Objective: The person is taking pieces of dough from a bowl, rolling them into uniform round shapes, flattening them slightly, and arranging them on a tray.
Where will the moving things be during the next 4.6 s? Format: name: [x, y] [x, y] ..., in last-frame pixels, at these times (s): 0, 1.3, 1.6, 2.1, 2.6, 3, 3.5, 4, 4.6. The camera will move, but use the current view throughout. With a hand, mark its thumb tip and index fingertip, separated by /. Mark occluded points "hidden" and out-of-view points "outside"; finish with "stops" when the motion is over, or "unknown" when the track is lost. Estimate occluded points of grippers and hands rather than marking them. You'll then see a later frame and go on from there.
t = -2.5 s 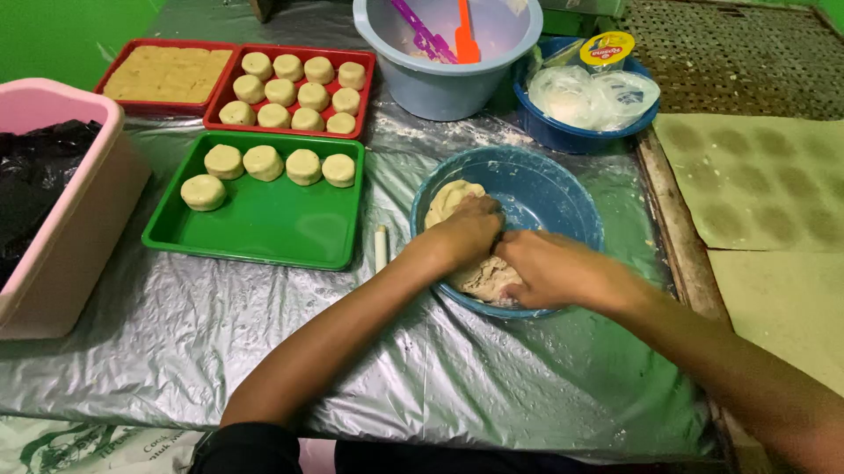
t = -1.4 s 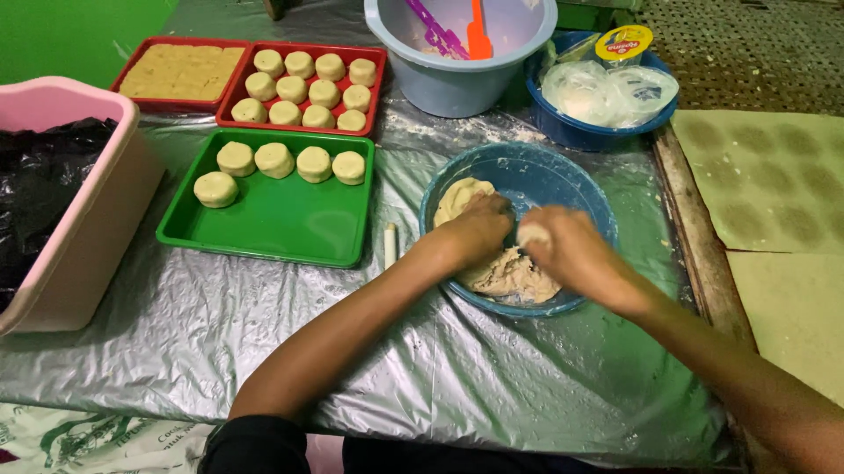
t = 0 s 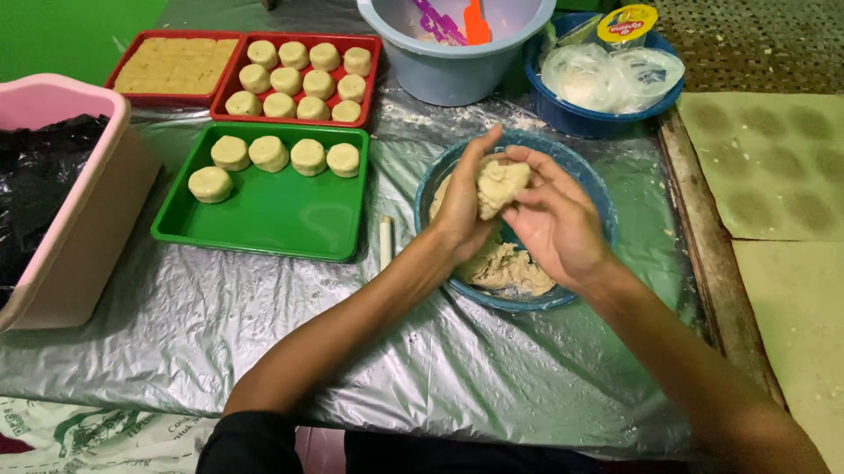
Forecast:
pale dough ball: [500, 186] [472, 185] [493, 168] [486, 172] [500, 189] [505, 197] [509, 200] [510, 194] [500, 201]
left hand: [490, 130]/[523, 159] [464, 147]/[490, 177] [488, 125]/[513, 139] [521, 160]/[507, 172] [547, 211]/[515, 214] [525, 225]/[518, 213] [518, 212]/[511, 210] [557, 206]/[521, 209] [508, 173]/[513, 195]
right hand: [521, 197]/[510, 150] [537, 243]/[522, 248] [543, 237]/[538, 249] [525, 246]/[536, 252] [549, 184]/[546, 159] [514, 208]/[508, 174] [509, 209]/[508, 186] [578, 162]/[569, 140] [517, 259]/[510, 248]

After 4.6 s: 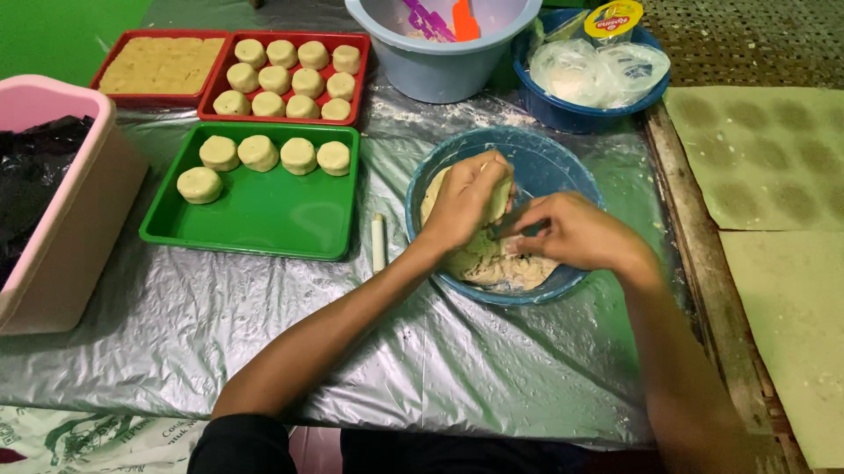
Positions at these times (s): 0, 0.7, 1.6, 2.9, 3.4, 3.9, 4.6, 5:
pale dough ball: [498, 196] [494, 189] [504, 207] [487, 186] [499, 197] [515, 223] [507, 209] [492, 206]
left hand: [506, 168]/[511, 190] [493, 162]/[507, 174] [458, 123]/[517, 132] [520, 185]/[518, 195] [541, 185]/[515, 216] [528, 187]/[523, 231] [529, 168]/[526, 219] [508, 151]/[500, 217]
right hand: [516, 254]/[509, 244] [539, 167]/[532, 144] [507, 186]/[492, 199] [523, 262]/[529, 254] [544, 213]/[532, 192] [529, 216]/[532, 166] [536, 254]/[536, 254] [521, 238]/[519, 233]

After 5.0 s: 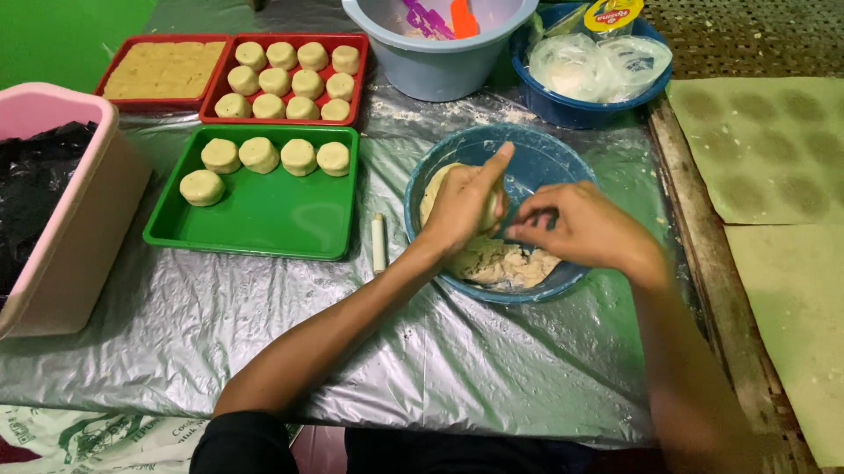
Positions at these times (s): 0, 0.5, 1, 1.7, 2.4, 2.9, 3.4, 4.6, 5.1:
pale dough ball: [491, 205] [506, 203] [503, 192] [514, 204] [495, 209] [491, 202] [493, 199] [511, 183] [478, 172]
left hand: [506, 149]/[499, 216] [516, 172]/[536, 185] [462, 122]/[533, 159] [481, 140]/[532, 130] [456, 126]/[485, 94] [451, 135]/[466, 92] [470, 127]/[465, 86] [519, 144]/[497, 134] [502, 127]/[488, 130]
right hand: [521, 237]/[519, 232] [553, 168]/[549, 152] [483, 183]/[485, 151] [533, 147]/[515, 89] [505, 194]/[514, 148] [496, 209]/[500, 141] [517, 203]/[505, 136] [543, 144]/[522, 93] [468, 207]/[466, 168]

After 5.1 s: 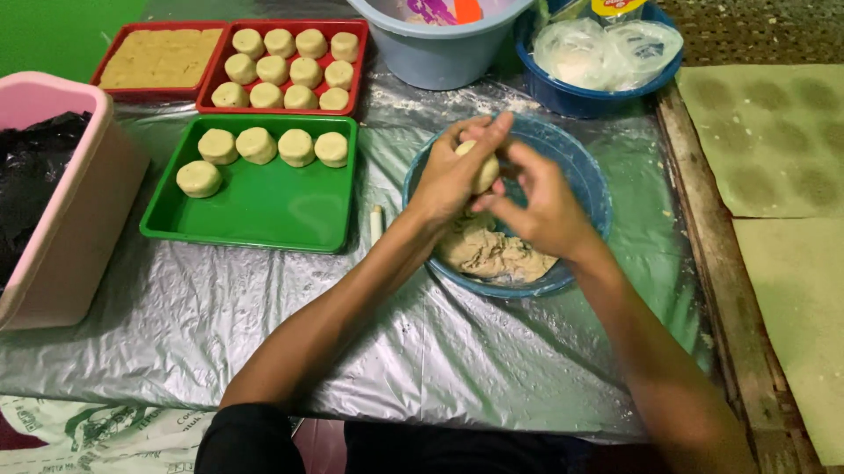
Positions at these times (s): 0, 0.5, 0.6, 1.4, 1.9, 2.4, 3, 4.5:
pale dough ball: [479, 166] [490, 164] [499, 161] [501, 169] [510, 181] [513, 182] [525, 182] [512, 172]
left hand: [502, 118]/[489, 121] [473, 107]/[484, 129] [496, 111]/[500, 127] [527, 183]/[493, 117] [530, 175]/[492, 117] [529, 177]/[484, 122] [535, 189]/[494, 123] [524, 180]/[486, 122]
right hand: [467, 203]/[465, 162] [472, 188]/[486, 140] [478, 179]/[501, 142] [492, 203]/[487, 127] [484, 203]/[482, 148] [485, 202]/[484, 158] [491, 204]/[492, 164] [502, 189]/[505, 148]

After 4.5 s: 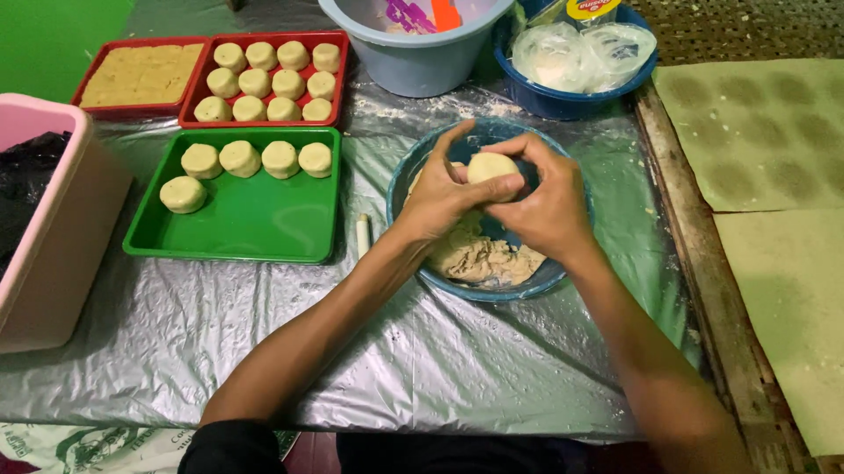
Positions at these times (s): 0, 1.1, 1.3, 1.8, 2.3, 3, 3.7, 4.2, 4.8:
pale dough ball: [493, 175] [505, 184] [508, 189] [497, 175] [475, 170] [478, 176] [473, 188] [473, 183] [476, 182]
left hand: [505, 183]/[468, 126] [519, 193]/[482, 121] [506, 168]/[481, 130] [509, 163]/[491, 134] [519, 188]/[502, 174] [521, 199]/[504, 176] [512, 211]/[500, 203] [513, 206]/[501, 191] [515, 209]/[504, 188]
right hand: [483, 192]/[485, 152] [471, 204]/[471, 147] [469, 206]/[478, 172] [482, 209]/[481, 137] [483, 189]/[470, 153] [506, 187]/[474, 151] [475, 203]/[449, 177] [476, 195]/[453, 167] [476, 195]/[454, 157]

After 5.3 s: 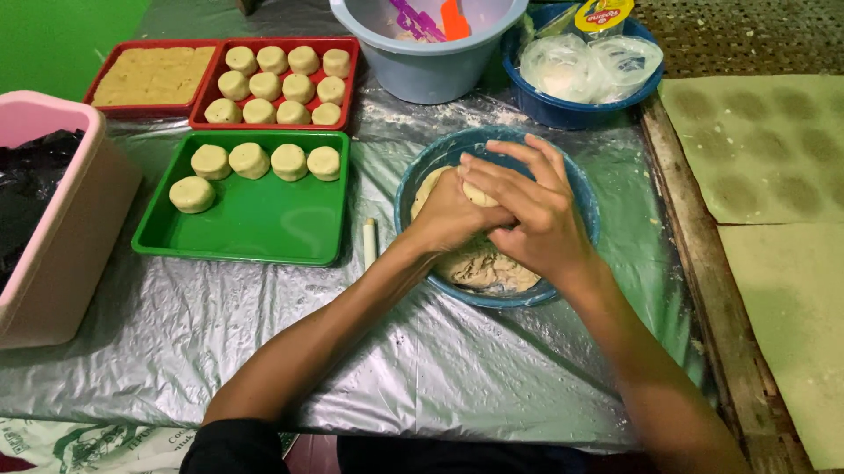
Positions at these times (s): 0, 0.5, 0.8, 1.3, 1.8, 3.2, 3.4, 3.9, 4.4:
pale dough ball: [480, 191] [485, 185] [482, 181] [477, 174] [481, 188] [513, 204] [520, 203] [517, 196] [519, 196]
left hand: [512, 217]/[504, 200] [524, 210]/[509, 184] [516, 206]/[506, 181] [515, 198]/[505, 169] [492, 158]/[491, 137] [530, 206]/[506, 131] [525, 196]/[505, 140] [521, 188]/[502, 136] [528, 210]/[506, 134]
right hand: [485, 204]/[459, 174] [498, 188]/[474, 148] [497, 196]/[481, 145] [475, 219]/[486, 136] [466, 213]/[470, 162] [479, 212]/[483, 195] [486, 204]/[490, 194] [480, 204]/[483, 158] [484, 201]/[492, 180]

